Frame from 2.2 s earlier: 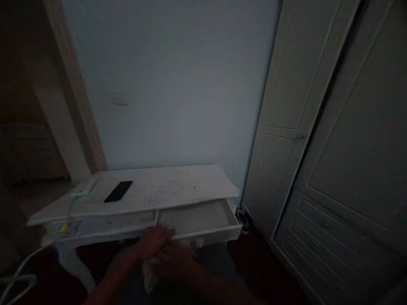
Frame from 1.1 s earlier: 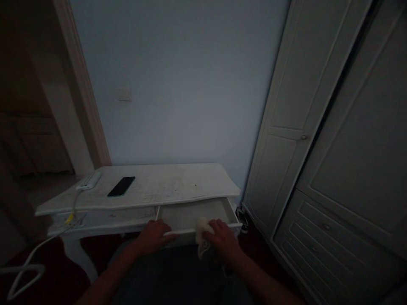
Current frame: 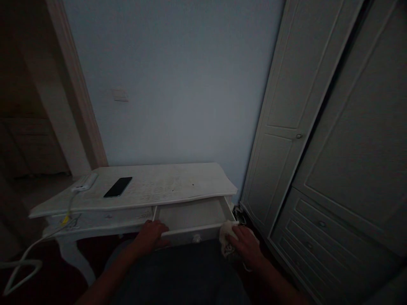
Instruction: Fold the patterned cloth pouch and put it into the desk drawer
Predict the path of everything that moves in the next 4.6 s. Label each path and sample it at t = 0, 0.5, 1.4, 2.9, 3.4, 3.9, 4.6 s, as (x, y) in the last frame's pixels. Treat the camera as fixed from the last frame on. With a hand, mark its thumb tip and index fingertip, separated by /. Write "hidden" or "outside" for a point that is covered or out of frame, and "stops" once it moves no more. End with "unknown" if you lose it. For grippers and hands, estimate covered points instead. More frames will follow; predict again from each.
patterned beige cloth pouch: (229, 240) (226, 239) (233, 236) (135, 248) (185, 246) (166, 252) (196, 241)
right hand: (229, 239)/(227, 236) (227, 240)/(225, 238) (233, 238)/(231, 234) (143, 259)/(136, 233) (185, 251)/(181, 243) (162, 262)/(162, 256) (199, 251)/(193, 239)

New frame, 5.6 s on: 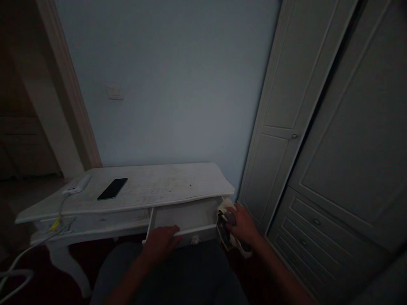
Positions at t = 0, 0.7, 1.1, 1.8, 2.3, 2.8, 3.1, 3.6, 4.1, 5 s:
patterned beige cloth pouch: (228, 226) (219, 228) (208, 226) (182, 237) (180, 238) (163, 243) (195, 237) (216, 233) (157, 247) (159, 240)
left hand: (177, 237)/(177, 231) (164, 242)/(169, 235) (165, 242)/(168, 237) (148, 242)/(150, 229) (148, 242)/(144, 248) (147, 244)/(147, 242) (149, 242)/(143, 248) (150, 242)/(144, 246) (145, 243)/(148, 241) (146, 244)/(144, 245)
right hand: (228, 223)/(226, 209) (218, 234)/(215, 215) (202, 240)/(205, 218) (180, 253)/(181, 223) (181, 241)/(181, 226) (160, 244)/(160, 230) (195, 239)/(193, 223) (217, 231)/(210, 222) (151, 246)/(151, 232) (157, 240)/(157, 228)

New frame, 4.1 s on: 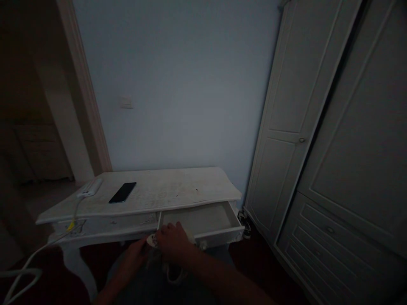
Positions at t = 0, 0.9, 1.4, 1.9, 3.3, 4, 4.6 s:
patterned beige cloth pouch: (164, 252) (166, 245) (181, 259) (159, 256) (218, 252) (213, 251) (225, 253)
left hand: (153, 248)/(156, 246) (154, 248)/(152, 250) (156, 248)/(151, 252) (153, 251)/(150, 252) (189, 242)/(187, 241) stops
right hand: (158, 251)/(158, 236) (164, 245)/(164, 233) (168, 275)/(170, 271) (150, 273)/(151, 268) (212, 262)/(211, 259) (207, 261)/(206, 260) (215, 260)/(216, 257)

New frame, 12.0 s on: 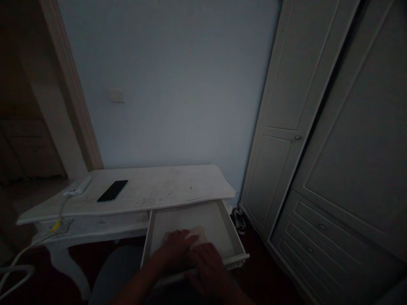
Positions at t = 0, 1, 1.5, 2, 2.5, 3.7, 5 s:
patterned beige cloth pouch: (192, 238) (213, 260) (167, 269) (215, 254) (181, 259) (163, 261) (209, 236)
left hand: (189, 261)/(198, 237) (222, 258)/(221, 257) (167, 269)/(178, 259) (210, 263)/(212, 257) (170, 265)/(178, 254) (153, 260)/(159, 247) (174, 281)/(174, 268)
right hand: (185, 277)/(187, 257) (225, 262)/(225, 231) (223, 270)/(222, 236) (223, 271)/(222, 235) (209, 264)/(206, 234) (163, 272)/(152, 256) (209, 243)/(206, 234)

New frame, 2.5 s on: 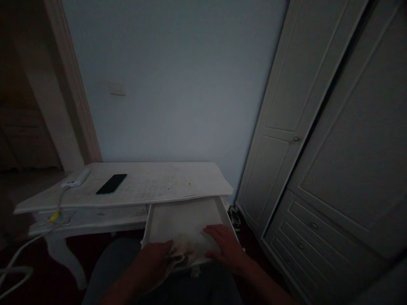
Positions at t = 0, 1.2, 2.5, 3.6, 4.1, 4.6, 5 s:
patterned beige cloth pouch: (178, 253) (161, 255) (206, 232) (204, 229) (168, 236) (217, 226) (221, 231)
white wooden desk drawer: (189, 234) (192, 234) (190, 234) (191, 235) (193, 230) (189, 226) (189, 223)
left hand: (168, 259)/(175, 249) (151, 254)/(157, 242) (171, 274)/(171, 262) (167, 278)/(168, 271) (167, 265)/(174, 257) (168, 255)/(165, 253) (175, 240)/(168, 241)
right hand: (206, 258)/(203, 231) (160, 266)/(149, 250) (206, 239)/(203, 230) (206, 225)/(200, 213) (172, 242)/(158, 226) (232, 227)/(219, 210) (230, 242)/(218, 220)

